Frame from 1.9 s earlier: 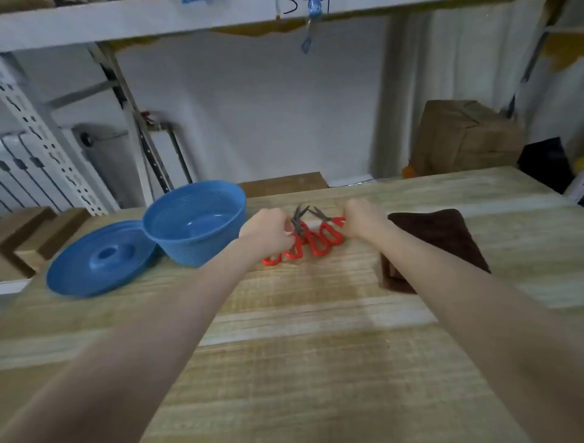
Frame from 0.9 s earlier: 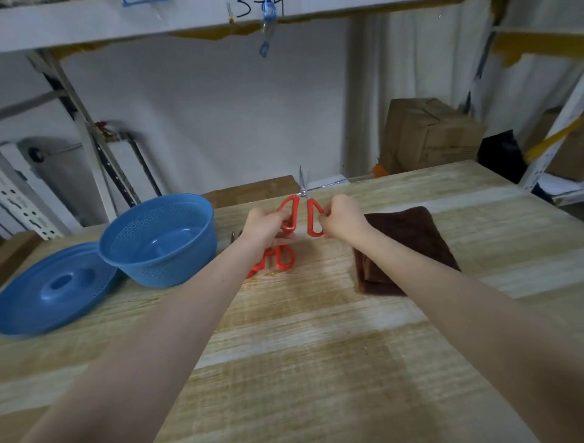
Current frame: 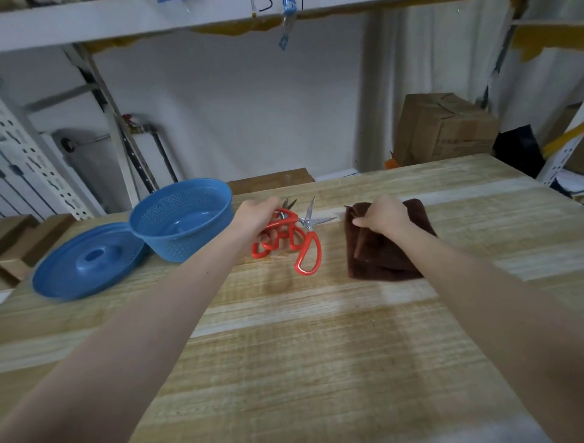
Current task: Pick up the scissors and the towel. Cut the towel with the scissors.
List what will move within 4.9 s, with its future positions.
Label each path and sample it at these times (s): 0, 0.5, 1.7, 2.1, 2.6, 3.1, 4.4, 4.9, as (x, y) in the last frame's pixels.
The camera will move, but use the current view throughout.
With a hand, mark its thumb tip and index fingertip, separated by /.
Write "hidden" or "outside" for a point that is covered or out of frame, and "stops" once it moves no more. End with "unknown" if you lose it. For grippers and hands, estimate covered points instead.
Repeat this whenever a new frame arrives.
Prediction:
red-handled scissors: (303, 233) (288, 225) (302, 209) (306, 215) (300, 212) (297, 221) stops
dark brown towel: (388, 244) (352, 247) (328, 251) (325, 251) (318, 247) (321, 250) (319, 248) (323, 252)
left hand: (276, 208)/(281, 220) (272, 208)/(269, 216) (284, 191)/(286, 203) (294, 195)/(296, 209) (287, 192)/(289, 204) (282, 206)/(284, 214) (284, 205)/(289, 212) (282, 199)/(285, 209)
right hand: (352, 219)/(372, 222) (359, 192)/(355, 194) (306, 195)/(302, 211) (308, 205)/(306, 214) (308, 200)/(300, 209) (295, 205)/(297, 218) (305, 202)/(300, 214) (299, 209)/(299, 215)

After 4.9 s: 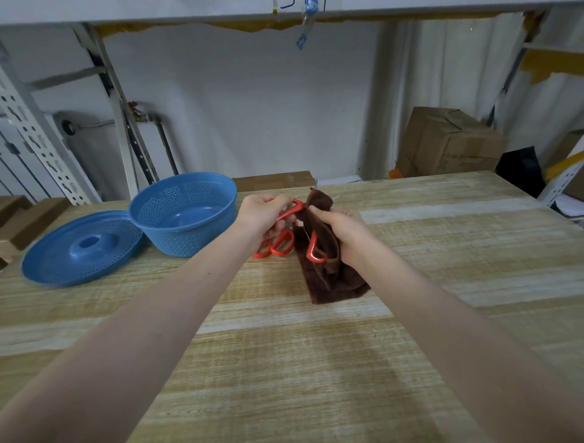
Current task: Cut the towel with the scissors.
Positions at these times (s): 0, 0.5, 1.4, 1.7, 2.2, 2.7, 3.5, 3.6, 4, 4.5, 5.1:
red-handled scissors: (306, 219) (303, 211) (311, 203) (309, 203) (314, 204) (296, 198) (309, 203) (312, 204) (306, 200) (310, 200) (304, 202)
dark brown towel: (328, 257) (325, 259) (322, 258) (320, 257) (320, 257) (330, 257) (319, 258) (318, 257) (319, 255) (316, 254) (312, 259)
left hand: (290, 199)/(292, 210) (316, 223)/(311, 235) (316, 211)/(308, 204) (314, 213)/(301, 200) (313, 212)/(306, 198) (297, 206)/(289, 193) (311, 219)/(312, 204) (313, 215)/(310, 200) (312, 213)/(305, 197) (310, 209)/(307, 191) (305, 215)/(307, 198)
right hand: (306, 210)/(305, 217) (306, 209)/(303, 217) (331, 205)/(325, 211) (318, 209)/(315, 215) (330, 206)/(316, 214) (348, 217)/(342, 221) (312, 207)/(310, 215) (314, 208)/(314, 212) (307, 204)/(307, 213) (313, 203)/(311, 212) (310, 211)/(308, 217)

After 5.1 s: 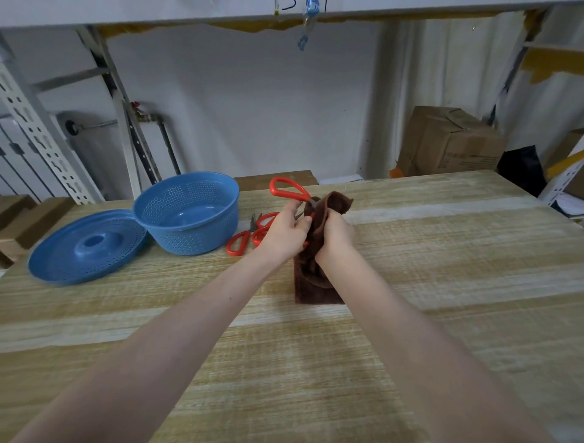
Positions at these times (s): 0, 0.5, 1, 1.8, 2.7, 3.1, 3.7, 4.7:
red-handled scissors: (305, 201) (305, 203) (306, 202) (306, 206) (306, 207) (303, 203) (292, 205) (296, 205)
left hand: (307, 214)/(308, 197) (310, 217)/(309, 200) (310, 215)/(311, 199) (308, 216)/(302, 200) (303, 213)/(301, 197) (303, 214)/(302, 197) (290, 215)/(295, 197) (293, 219)/(291, 193)
right hand: (311, 209)/(310, 215) (314, 205)/(318, 215) (309, 205)/(310, 214) (314, 212)/(312, 215) (323, 210)/(323, 211) (306, 204)/(310, 213) (345, 214)/(333, 220) (327, 227)/(325, 211)

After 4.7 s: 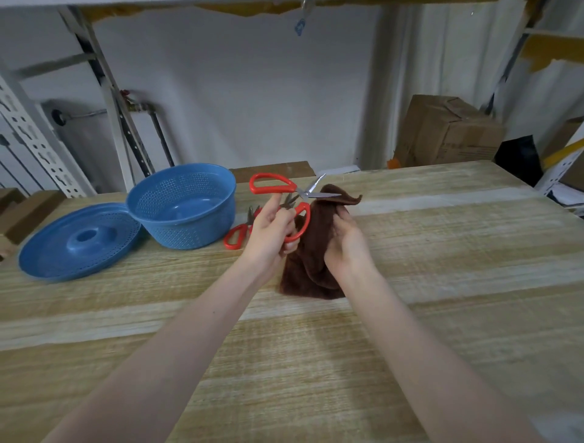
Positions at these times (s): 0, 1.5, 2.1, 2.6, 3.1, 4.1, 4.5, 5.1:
red-handled scissors: (296, 198) (308, 202) (311, 204) (291, 193) (298, 194) stops
dark brown towel: (313, 249) (318, 248) (323, 250) (331, 247) stops
left hand: (293, 212)/(290, 186) (302, 214)/(311, 190) (305, 217)/(301, 189) (285, 207)/(286, 181) (287, 206)/(297, 177) (292, 212)/(302, 186) (292, 213)/(303, 190) (290, 209)/(302, 183)
right hand: (327, 220)/(325, 204) (328, 197)/(322, 206) (332, 203)/(335, 208) (355, 199)/(352, 203) (328, 192)/(331, 185) (329, 206)/(325, 203) (334, 201)/(329, 204) (339, 203)/(334, 204)

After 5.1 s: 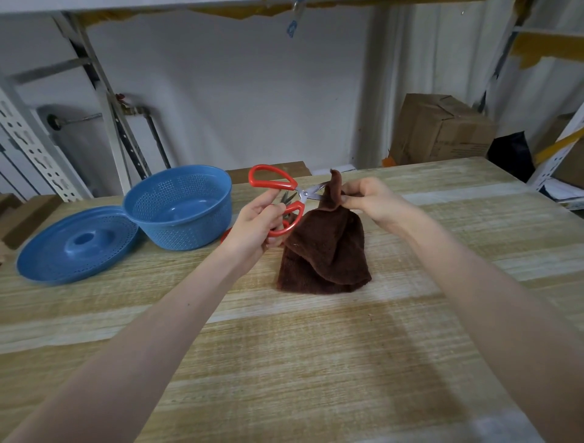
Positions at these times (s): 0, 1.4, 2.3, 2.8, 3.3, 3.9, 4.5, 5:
red-handled scissors: (293, 196) (301, 189) (305, 196) (304, 197) (298, 193) (299, 222) (299, 223) (283, 222)
dark brown towel: (327, 246) (310, 250) (312, 251) (313, 251) (311, 253) (319, 259) (313, 264) (322, 261)
left hand: (284, 207)/(295, 182) (299, 202)/(304, 176) (300, 209)/(311, 188) (293, 210)/(302, 205) (294, 208)/(290, 184) (303, 228)/(285, 232) (312, 222)/(286, 230) (294, 221)/(268, 233)
right hand: (333, 201)/(328, 202) (318, 188)/(302, 195) (313, 199)/(312, 199) (317, 197)/(315, 200) (315, 191)/(309, 199) (309, 195)/(304, 206) (324, 204)/(316, 206) (330, 205)/(323, 209)

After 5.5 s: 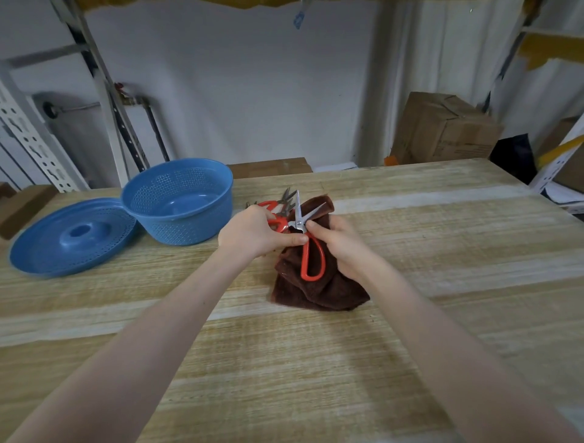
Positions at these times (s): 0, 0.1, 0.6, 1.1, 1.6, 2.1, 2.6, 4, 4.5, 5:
red-handled scissors: (298, 233) (299, 232) (301, 230) (304, 230) (304, 228) (300, 233) (299, 235) (304, 244) (307, 241) (290, 231)
dark brown towel: (320, 266) (321, 266) (322, 266) (321, 263) (320, 261) (321, 267) (321, 268) (328, 272) (333, 272) (327, 272)
left hand: (312, 236)/(273, 240) (309, 236)/(276, 241) (305, 229)/(288, 235) (317, 230)/(293, 232) (317, 229)/(293, 225) (313, 236)/(284, 241) (312, 236)/(282, 242) (311, 242)/(284, 236) (317, 249)/(287, 230) (317, 266)/(266, 217)
right hand: (306, 223)/(298, 222) (307, 220)/(300, 220) (305, 216)/(301, 218) (317, 208)/(311, 215) (310, 210)/(307, 213) (303, 221)/(303, 225) (302, 221)/(302, 227) (321, 220)/(321, 223) (327, 216)/(326, 220) (318, 214)/(317, 221)

